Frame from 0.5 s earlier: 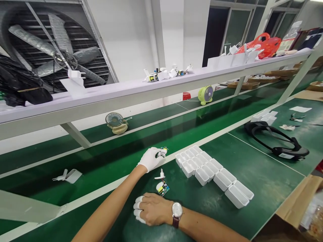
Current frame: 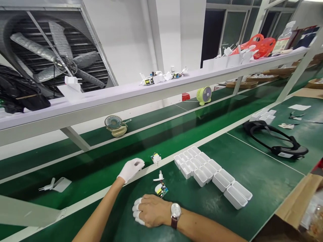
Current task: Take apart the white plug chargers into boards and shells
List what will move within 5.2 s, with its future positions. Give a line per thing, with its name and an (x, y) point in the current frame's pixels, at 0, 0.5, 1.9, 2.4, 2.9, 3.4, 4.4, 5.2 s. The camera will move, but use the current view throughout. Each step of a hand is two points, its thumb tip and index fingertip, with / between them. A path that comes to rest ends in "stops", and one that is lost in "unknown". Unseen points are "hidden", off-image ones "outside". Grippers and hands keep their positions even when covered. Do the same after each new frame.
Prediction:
circuit board with white plug cap: (156, 159) (148, 165) (138, 187) (136, 191) (129, 197) (122, 216) (108, 240) (110, 240)
white plastic charger shell: (185, 171) (185, 171) (181, 171) (117, 198) (114, 213) (121, 217) (124, 232) (125, 233)
left hand: (144, 164)/(144, 166) (148, 165)/(147, 160) (183, 175)/(182, 177) (116, 201)/(116, 202) (116, 222)/(102, 203) (121, 229)/(113, 208) (121, 241)/(120, 217) (122, 241)/(122, 220)

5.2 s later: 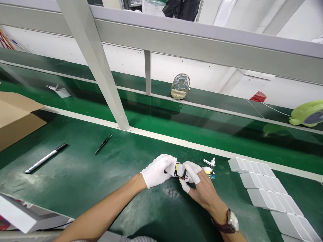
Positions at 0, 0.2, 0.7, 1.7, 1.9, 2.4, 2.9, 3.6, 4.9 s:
circuit board with white plug cap: (179, 169) (180, 168) (183, 166) (177, 162) (176, 164) (171, 168) (167, 161) (178, 159) (175, 167)
white plastic charger shell: (172, 168) (172, 167) (172, 167) (175, 165) (175, 167) (171, 172) (171, 165) (176, 163) (175, 169)
left hand: (171, 172)/(177, 161) (172, 172)/(177, 160) (175, 172)/(178, 159) (173, 170)/(176, 154) (172, 168)/(176, 163) (161, 158)/(163, 159) (166, 163)/(166, 152) (159, 155)/(163, 149) (174, 175)/(175, 159)
right hand: (185, 179)/(185, 165) (185, 179)/(186, 165) (184, 179)/(185, 163) (182, 175)/(182, 160) (180, 174)/(181, 162) (176, 177)/(172, 170) (174, 173)/(169, 166) (180, 171)/(177, 163) (180, 166)/(171, 166)

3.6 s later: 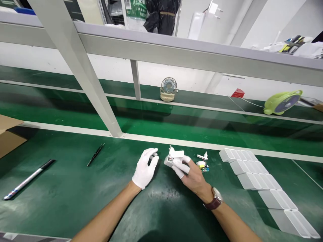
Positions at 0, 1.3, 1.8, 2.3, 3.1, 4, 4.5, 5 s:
circuit board with white plug cap: (173, 157) (170, 166) (172, 160) (164, 165) (168, 161) (174, 167) (176, 170) (162, 166)
white plastic charger shell: (172, 162) (178, 165) (175, 158) (186, 157) (181, 159) (167, 161) (163, 156) (205, 158)
left hand: (156, 157)/(158, 150) (172, 174)/(171, 158) (171, 172)/(169, 157) (168, 170)/(166, 161) (168, 169)/(167, 160) (172, 174)/(170, 157) (172, 174)/(170, 158) (169, 169)/(168, 160)
right hand: (177, 169)/(173, 162) (176, 164)/(168, 166) (176, 167)/(172, 160) (174, 172)/(174, 167) (175, 171)/(171, 163) (177, 164)/(170, 163) (177, 164)/(170, 164) (178, 172)/(175, 162)

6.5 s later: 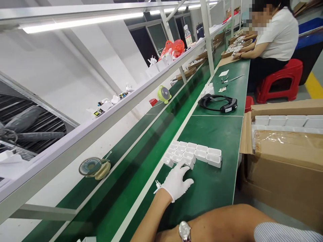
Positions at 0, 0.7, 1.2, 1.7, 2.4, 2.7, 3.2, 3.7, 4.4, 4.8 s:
circuit board with white plug cap: (158, 187) (158, 187) (133, 238) outside outside outside outside outside outside outside
white plastic charger shell: (187, 163) (134, 231) outside outside outside outside outside outside outside outside
left hand: (192, 183)/(192, 170) (133, 232)/outside outside outside outside outside outside outside/(137, 240) outside outside

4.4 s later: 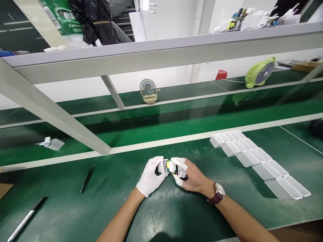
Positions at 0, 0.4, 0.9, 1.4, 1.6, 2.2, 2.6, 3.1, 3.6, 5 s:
circuit board with white plug cap: (170, 166) (170, 167) (169, 167) (170, 167) (170, 167) (170, 167) (171, 170) (164, 166) (163, 168) (163, 160)
white plastic charger shell: (163, 167) (162, 168) (162, 169) (163, 169) (163, 169) (163, 169) (164, 170) (164, 170) (163, 174) (165, 165)
left hand: (165, 171)/(163, 158) (164, 172)/(164, 160) (165, 172)/(164, 160) (165, 172)/(165, 160) (166, 172)/(165, 161) (166, 173)/(165, 161) (168, 176)/(167, 163) (165, 173)/(160, 159) (152, 163)/(152, 158) (159, 168)/(151, 153)
right hand: (179, 174)/(173, 160) (178, 175)/(172, 162) (178, 175)/(171, 162) (178, 175)/(171, 162) (178, 176)/(171, 163) (177, 176)/(171, 162) (173, 178)/(171, 161) (172, 176)/(165, 167) (170, 177)/(161, 172) (169, 168)/(166, 158)

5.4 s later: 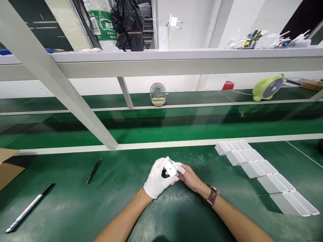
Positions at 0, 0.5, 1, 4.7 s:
left hand: (173, 177)/(169, 159) (172, 177)/(168, 159) (168, 176)/(167, 166) unknown
right hand: (175, 165)/(168, 168) (174, 166)/(168, 165) (177, 163)/(173, 157) unknown

